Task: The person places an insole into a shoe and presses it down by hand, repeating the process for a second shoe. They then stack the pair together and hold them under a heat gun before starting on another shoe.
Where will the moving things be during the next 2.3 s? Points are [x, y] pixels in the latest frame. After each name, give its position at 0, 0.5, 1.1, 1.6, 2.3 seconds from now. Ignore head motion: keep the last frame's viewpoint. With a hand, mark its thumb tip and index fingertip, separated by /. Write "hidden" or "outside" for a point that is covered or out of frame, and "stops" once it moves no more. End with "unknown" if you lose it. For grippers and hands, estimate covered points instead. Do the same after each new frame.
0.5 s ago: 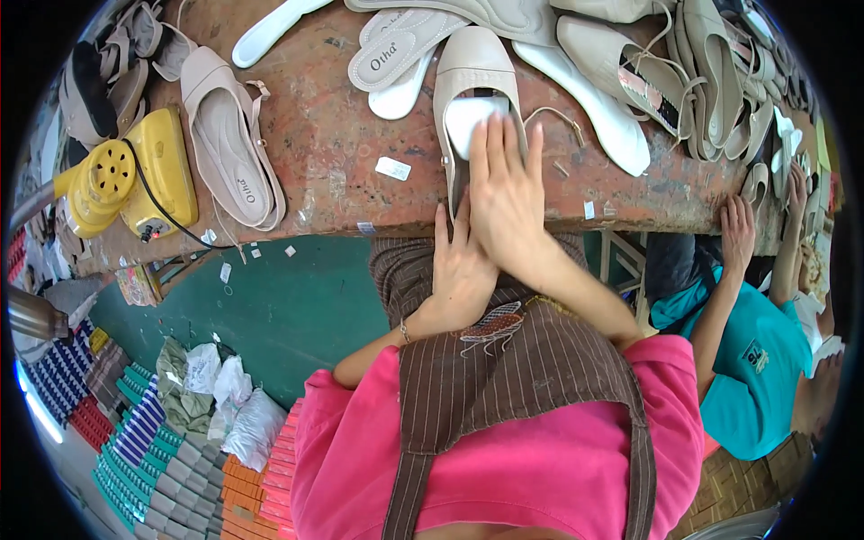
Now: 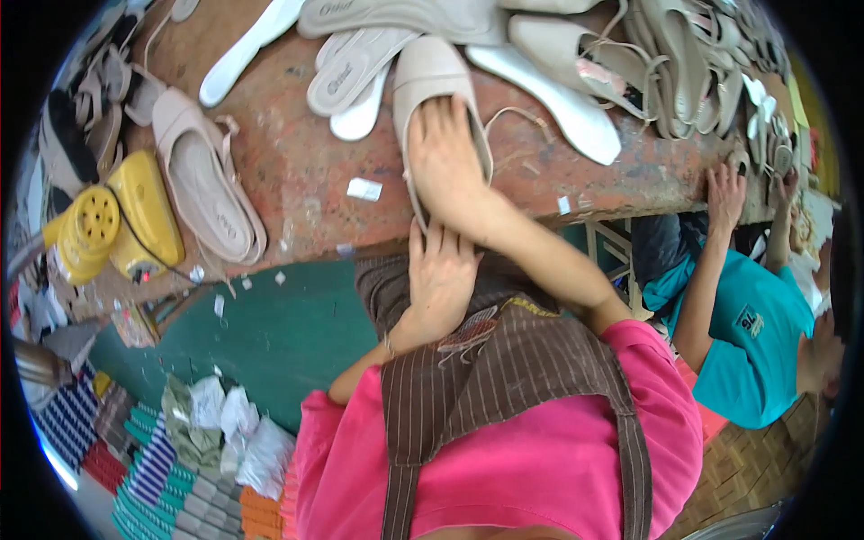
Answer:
beige slingback shoe: [440, 115] [427, 113] [380, 139] [192, 173] [191, 172]
beige insole with white underside: hidden hidden [368, 199] [201, 200] [196, 194]
beige branded insole: [402, 16] [402, 16] [402, 16] outside outside
left hand: [474, 256]/[462, 222] [472, 248]/[458, 202] [308, 201]/[301, 182] [193, 221]/[172, 217] [209, 212]/[149, 236]
right hand: [414, 154]/[419, 117] [420, 123]/[423, 112] outside [405, 1]/outside outside

